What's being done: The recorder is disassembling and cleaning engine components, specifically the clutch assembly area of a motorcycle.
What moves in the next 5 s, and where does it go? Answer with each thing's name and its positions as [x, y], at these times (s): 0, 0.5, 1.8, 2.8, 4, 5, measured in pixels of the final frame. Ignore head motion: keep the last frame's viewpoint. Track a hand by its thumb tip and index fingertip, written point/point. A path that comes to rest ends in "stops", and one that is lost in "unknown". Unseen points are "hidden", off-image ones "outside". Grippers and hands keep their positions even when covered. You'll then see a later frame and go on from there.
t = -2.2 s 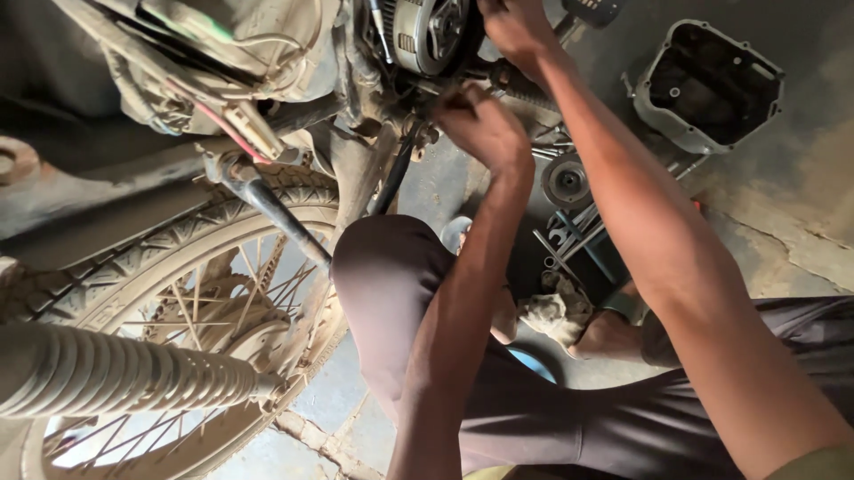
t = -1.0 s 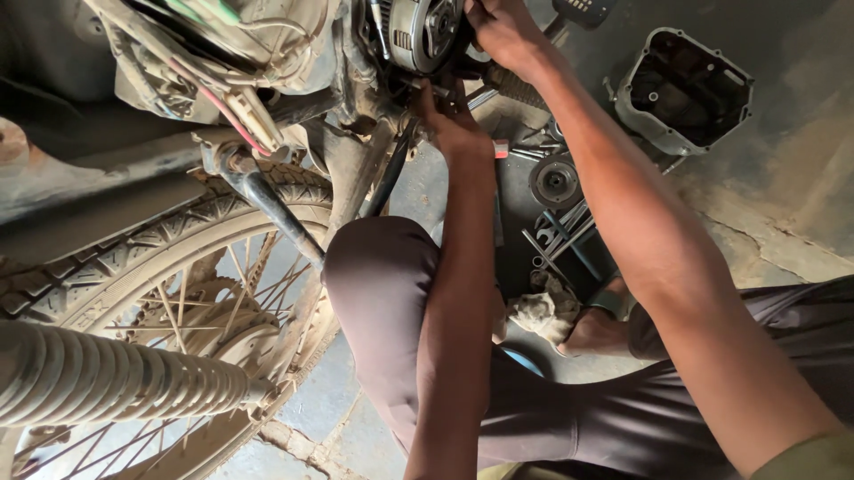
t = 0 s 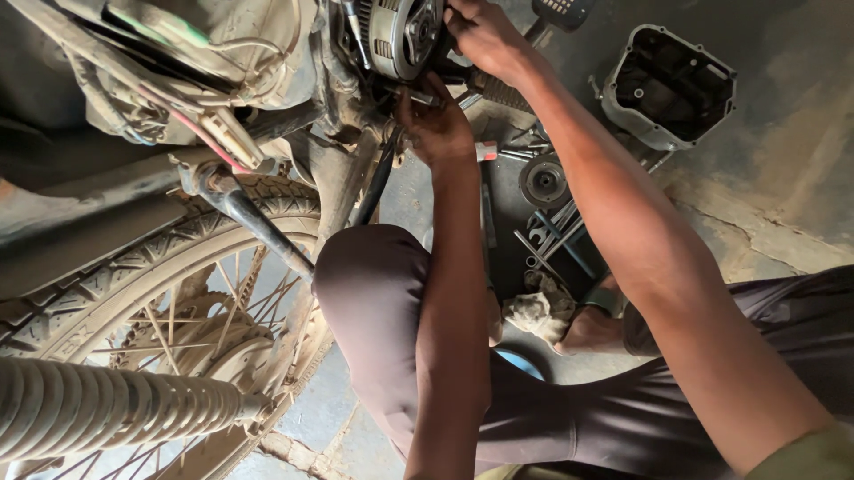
left hand: [403, 90]/[403, 81] [403, 90]/[404, 80] [417, 97]/[428, 88] [409, 105]/[420, 93] [405, 107]/[412, 91] [403, 108]/[410, 86]
right hand: [449, 16]/[443, 17] [450, 14]/[450, 24] [469, 15]/[470, 15] [462, 25]/[460, 18] [452, 17]/[448, 28] [450, 18]/[447, 15]

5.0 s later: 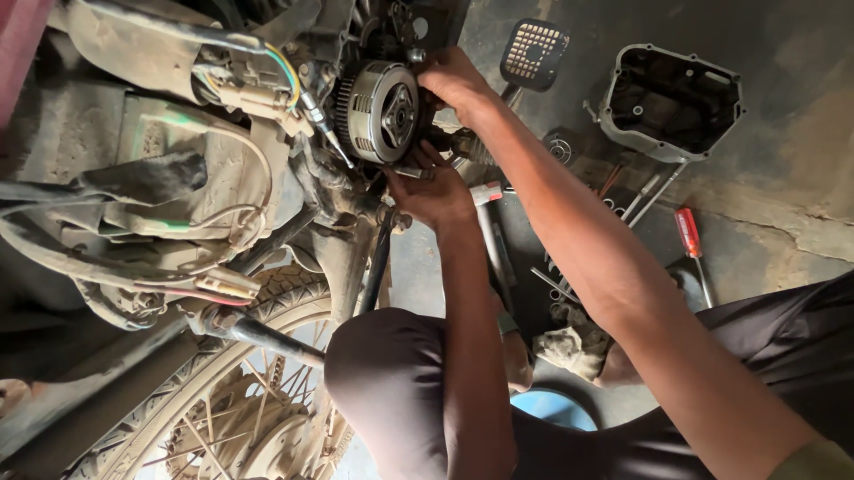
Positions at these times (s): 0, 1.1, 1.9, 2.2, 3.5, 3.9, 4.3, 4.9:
left hand: [385, 170]/[388, 147] [390, 167]/[387, 147] [391, 165]/[391, 145] [393, 165]/[393, 144] [399, 159]/[402, 138] [400, 160]/[402, 138] [397, 160]/[398, 139] [388, 159]/[390, 136]
right hand: [412, 81]/[410, 78] [414, 76]/[410, 81] [412, 71]/[406, 75] [413, 69]/[404, 76] [413, 67]/[408, 68] [417, 67]/[408, 64] [418, 64]/[409, 70] [436, 73]/[435, 62]

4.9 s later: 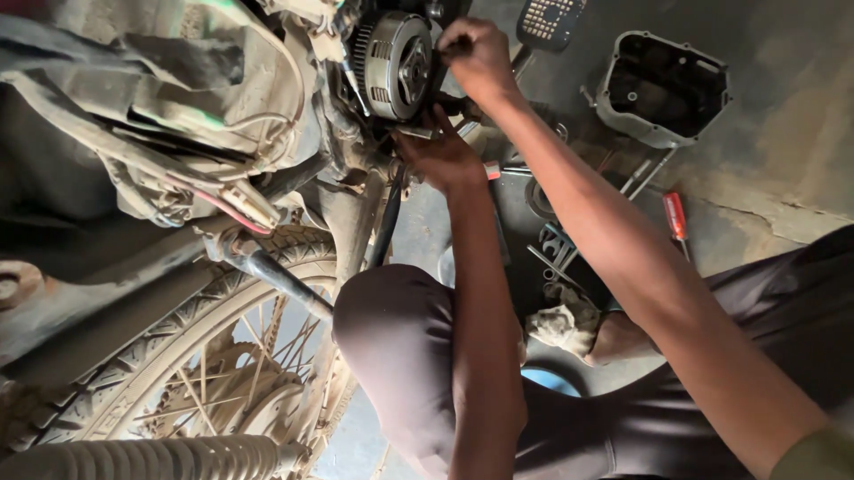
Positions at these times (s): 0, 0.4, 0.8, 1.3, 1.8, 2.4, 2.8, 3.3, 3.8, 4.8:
left hand: [394, 132]/[397, 110] [388, 134]/[389, 107] [394, 132]/[405, 103] [391, 138]/[405, 109] [401, 159]/[406, 138] [358, 150]/[366, 130] [368, 144]/[366, 126] [332, 198]/[323, 176] [366, 189]/[345, 163] [448, 144]/[418, 115]
right hand: [447, 49]/[447, 37] [449, 79]/[435, 69] [436, 110]/[427, 39] [448, 124]/[437, 59] [432, 159]/[427, 134] [410, 151]/[414, 142] [389, 163]/[402, 140] [411, 131]/[400, 122] [417, 123]/[408, 120] [412, 130]/[413, 124]

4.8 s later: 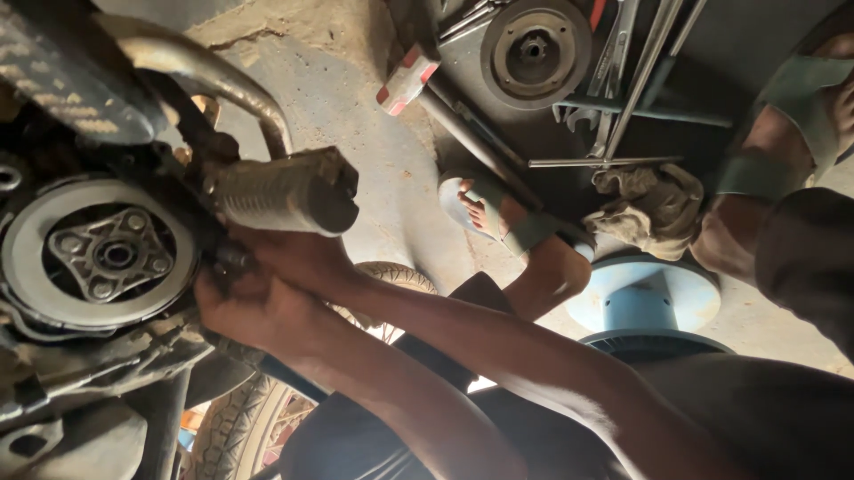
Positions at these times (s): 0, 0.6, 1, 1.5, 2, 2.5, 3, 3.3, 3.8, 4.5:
left hand: [261, 229]/[205, 221] [230, 260]/[196, 225] [246, 254]/[210, 221] [199, 279]/[166, 252] [187, 289]/[151, 264] [214, 294]/[175, 271] [229, 308]/[188, 286] [276, 218]/[216, 189] [253, 237]/[198, 209] [267, 253]/[217, 259]
right hand: [226, 227]/[230, 202] [236, 238]/[221, 212] [237, 241]/[213, 212] [222, 240]/[185, 197] [218, 228]/[174, 184] [176, 211]/[108, 143] [200, 179]/[135, 140] [213, 164]/[141, 142] [211, 200]/[151, 147] [209, 198]/[137, 147]

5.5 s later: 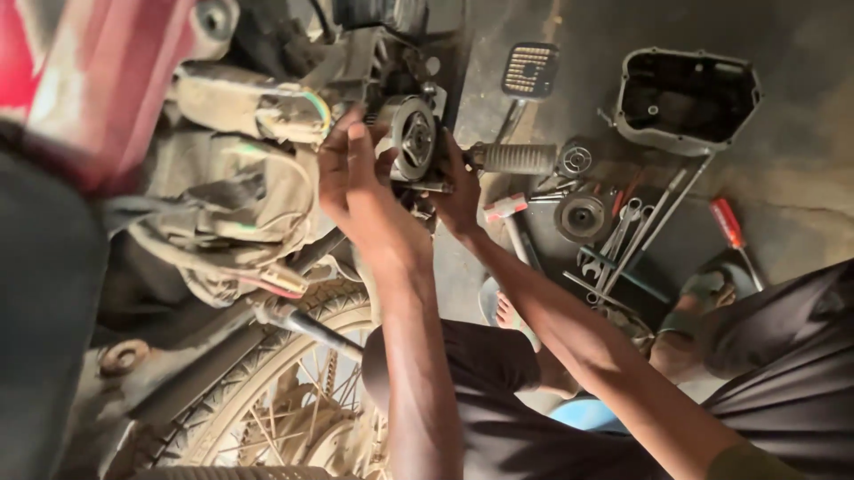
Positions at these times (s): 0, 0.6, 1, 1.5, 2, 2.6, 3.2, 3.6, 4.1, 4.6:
left hand: [362, 131]/[362, 113] [341, 139]/[350, 114] [344, 150]/[356, 119] [354, 149]/[369, 120] [352, 152]/[368, 125] [365, 151]/[384, 124] [370, 147]/[387, 124] stops
right hand: [424, 185]/[449, 130] [396, 184]/[418, 123] [396, 179]/[425, 117] [401, 177]/[428, 112] [399, 176]/[429, 115] [404, 176]/[437, 112] [410, 172]/[442, 108] [414, 176]/[443, 111] [418, 169]/[444, 107] [411, 173]/[445, 109]

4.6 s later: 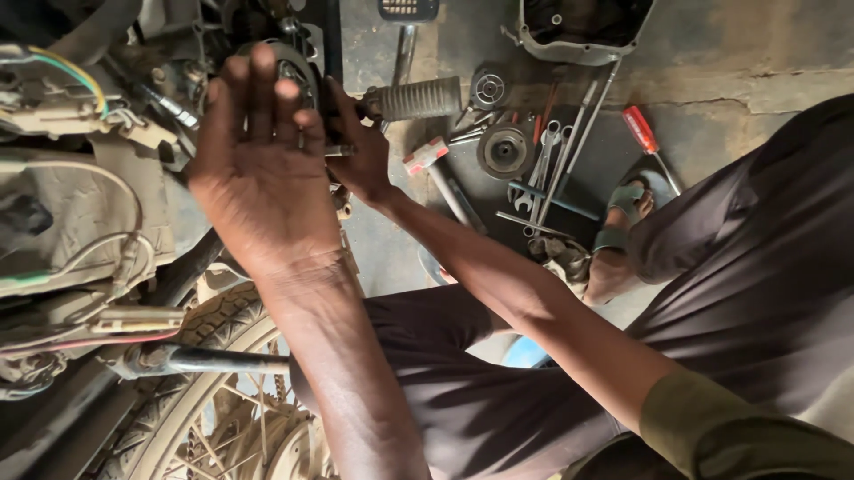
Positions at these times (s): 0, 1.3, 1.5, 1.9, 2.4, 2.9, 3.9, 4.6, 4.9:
steel T-handle socket wrench: [563, 156] [546, 157] [546, 158] [547, 139] [623, 28] [479, 95] [432, 160] stops
left hand: [209, 98]/[227, 74] [230, 111]/[248, 87] [253, 112]/[273, 94] [269, 118]/[288, 104] [389, 122]/[389, 122] [315, 199]/[320, 167] [297, 193]/[301, 160] stops
right hand: [311, 152]/[336, 78] [522, 191]/[543, 176] [523, 212]/[547, 199] [519, 179]/[526, 185] [656, 55]/[648, 65] [579, 138]/[560, 111] [502, 160]/[467, 144] [492, 153]/[470, 148] [492, 158]/[474, 148]

